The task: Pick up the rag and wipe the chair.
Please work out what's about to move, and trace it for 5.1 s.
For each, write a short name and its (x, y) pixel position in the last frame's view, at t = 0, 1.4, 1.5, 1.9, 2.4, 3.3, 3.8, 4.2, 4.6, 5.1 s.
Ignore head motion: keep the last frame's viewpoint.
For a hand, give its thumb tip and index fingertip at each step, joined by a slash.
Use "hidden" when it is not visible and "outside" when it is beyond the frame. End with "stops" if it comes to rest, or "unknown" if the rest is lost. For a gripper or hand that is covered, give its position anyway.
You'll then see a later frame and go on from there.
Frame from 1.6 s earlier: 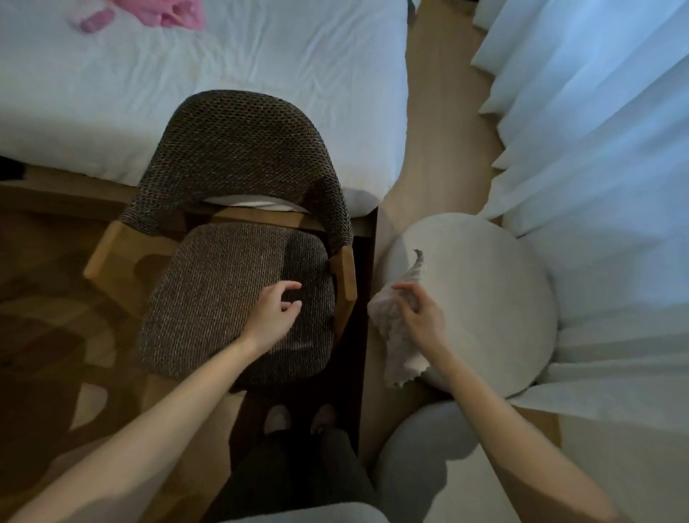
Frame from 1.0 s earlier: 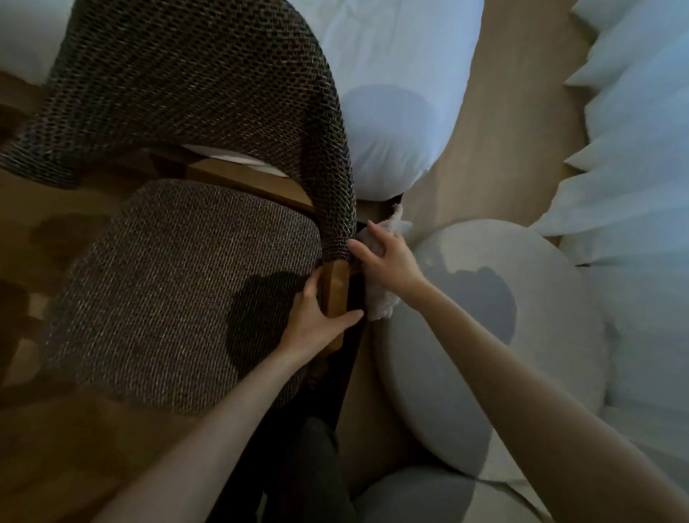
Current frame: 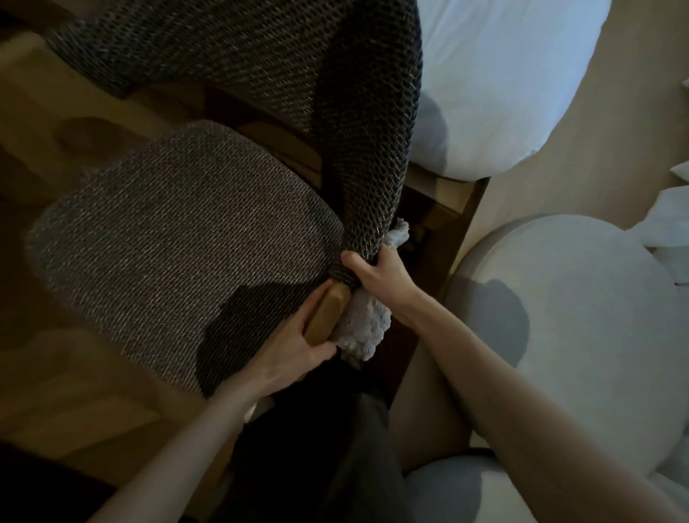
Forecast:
grey cleaning rag: (368, 307) (280, 307) (278, 306) (287, 319) (328, 407) (199, 347) (211, 294) (205, 309) (203, 322) (197, 335)
woven chair with wooden arms: (231, 221) (157, 220) stops
left hand: (338, 346)/(336, 276) (176, 320)/(152, 304) (180, 323)/(151, 309) (195, 342)/(151, 331) (318, 396)/(307, 390) (153, 358)/(139, 357) (190, 319)/(143, 309) (201, 321)/(158, 310) (197, 335)/(161, 323) (204, 346)/(180, 340)
right hand: (345, 252)/(344, 254) (256, 285)/(269, 258) (252, 285)/(261, 261) (276, 306)/(262, 287) (323, 388)/(313, 386) (237, 310)/(224, 299) (221, 306)/(224, 283) (223, 304)/(218, 296) (218, 314)/(216, 305) (221, 322)/(219, 312)

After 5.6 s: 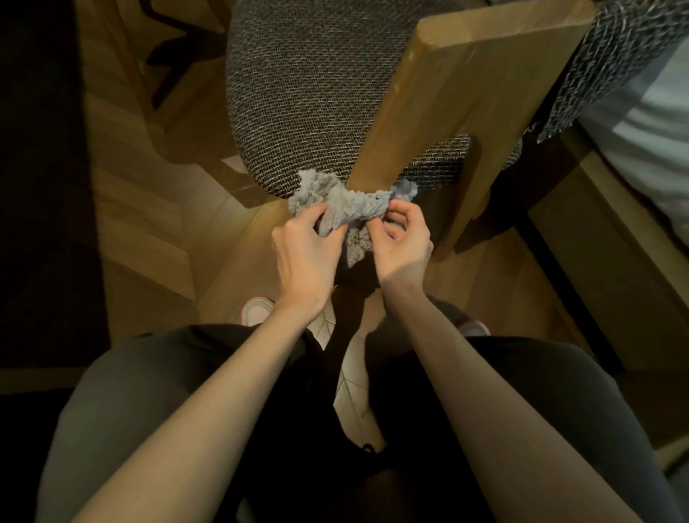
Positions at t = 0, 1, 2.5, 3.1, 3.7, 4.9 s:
grey cleaning rag: (350, 209) (343, 243) (322, 273) (348, 239) (347, 244) (322, 276)
left hand: (347, 214)/(332, 193) (343, 242)/(341, 219) (320, 271)/(315, 257) (342, 218)/(347, 221) (346, 223)/(345, 243) (321, 266)/(322, 266)
right hand: (371, 215)/(387, 201) (353, 236)/(351, 219) (331, 273)/(329, 263) (370, 220)/(366, 206) (362, 225)/(353, 219) (334, 270)/(330, 264)

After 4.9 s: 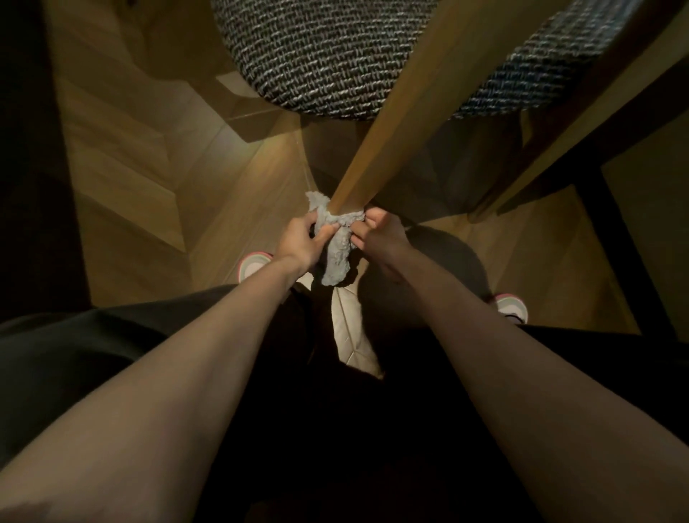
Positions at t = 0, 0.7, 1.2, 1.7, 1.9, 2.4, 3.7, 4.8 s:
grey cleaning rag: (337, 234) (401, 180) (352, 216) (334, 239) (335, 236) (461, 207) (536, 171) (511, 206)
left hand: (336, 221)/(337, 220) (398, 132)/(394, 165) (351, 199)/(348, 194) (335, 228)/(332, 224) (335, 225)/(333, 219) (449, 189)/(452, 197) (521, 174)/(516, 166) (508, 199)/(502, 191)
right hand: (353, 227)/(348, 219) (433, 143)/(433, 124) (369, 204)/(360, 196) (346, 237)/(344, 219) (350, 230)/(351, 216) (481, 188)/(481, 172) (551, 171)/(549, 148) (524, 198)/(519, 180)

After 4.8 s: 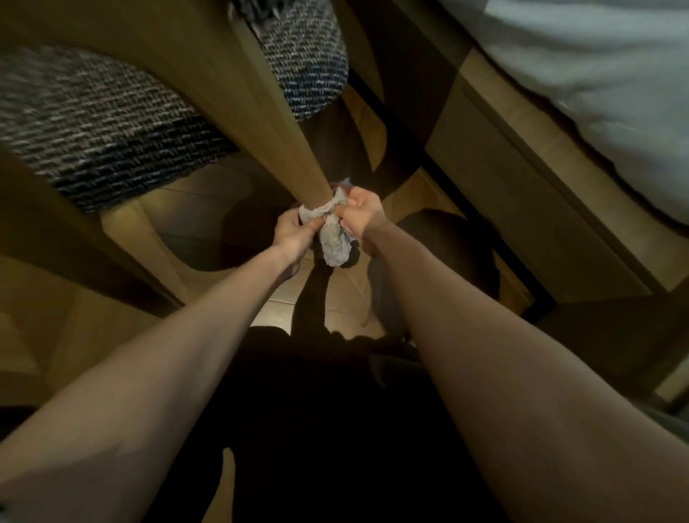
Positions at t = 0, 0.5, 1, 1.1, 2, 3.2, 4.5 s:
grey cleaning rag: (333, 222) (304, 192) (304, 201) (304, 201) (352, 426) hidden hidden
woven chair with wooden arms: (151, 97) (151, 97) (151, 97) (151, 97) (151, 97) outside outside
left hand: (323, 217)/(322, 209) (282, 170)/(284, 170) (290, 185)/(289, 184) (288, 186)/(290, 184) unknown
right hand: (336, 212)/(332, 194) (298, 161)/(311, 139) (310, 181)/(327, 159) (309, 185)/(329, 162) (324, 449)/(362, 223) unknown

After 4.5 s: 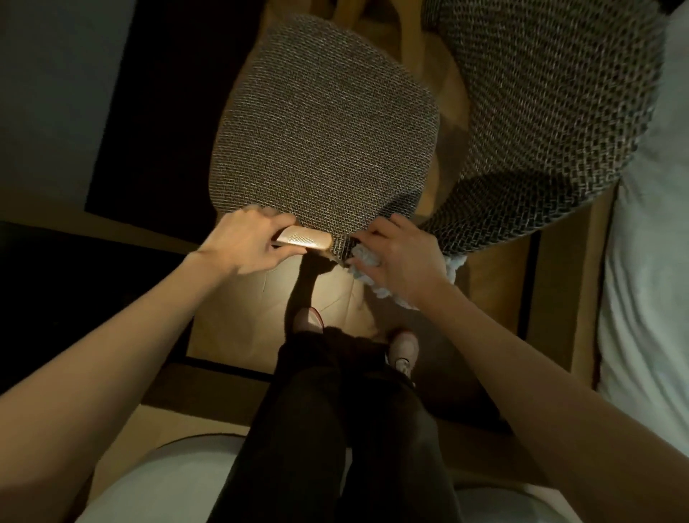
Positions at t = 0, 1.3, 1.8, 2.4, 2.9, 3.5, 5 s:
grey cleaning rag: (388, 272) outside (651, 130) (602, 69) (570, 77) (470, 246) (453, 145)
woven chair with wooden arms: (393, 135) (388, 133) (370, 141) (323, 122) (299, 113) stops
left hand: (303, 246)/(292, 220) (678, 195)/(600, 139) (619, 152)/(586, 119) (546, 97)/(523, 57) (474, 126)/(447, 82) (434, 247)/(411, 214) (403, 185)/(397, 170)
right hand: (353, 260)/(357, 236) (646, 131)/(637, 64) (605, 119)/(582, 69) (547, 51)/(525, 7) (528, 51)/outside (461, 210)/(460, 206) (467, 122)/(469, 100)

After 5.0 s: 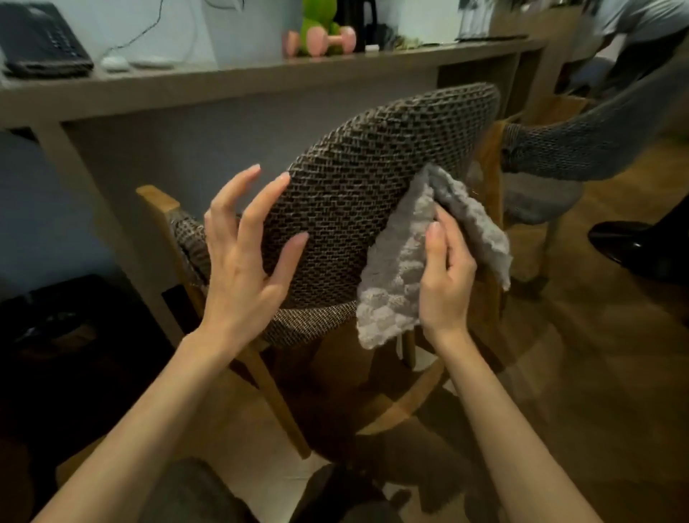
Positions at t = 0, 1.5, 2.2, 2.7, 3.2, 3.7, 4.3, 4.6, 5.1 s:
grey cleaning rag: (415, 253) (416, 194) (458, 206) (420, 222) (427, 196) (404, 180) (453, 199) (437, 230) (445, 234)
left hand: (301, 232)/(280, 180) (303, 197)/(288, 148) (303, 201)/(287, 150) (303, 201)/(288, 152) (302, 201)/(285, 151) (306, 199)/(288, 150) (302, 247)/(252, 202) (312, 314)/(286, 258) (308, 325)/(292, 266)
right hand: (431, 224)/(432, 197) (427, 177)/(435, 154) (421, 198)/(476, 174) (387, 240)/(426, 197) (389, 236)/(417, 186) (374, 225)/(388, 178) (426, 218)/(451, 188) (403, 249)/(423, 221) (447, 236)/(451, 225)

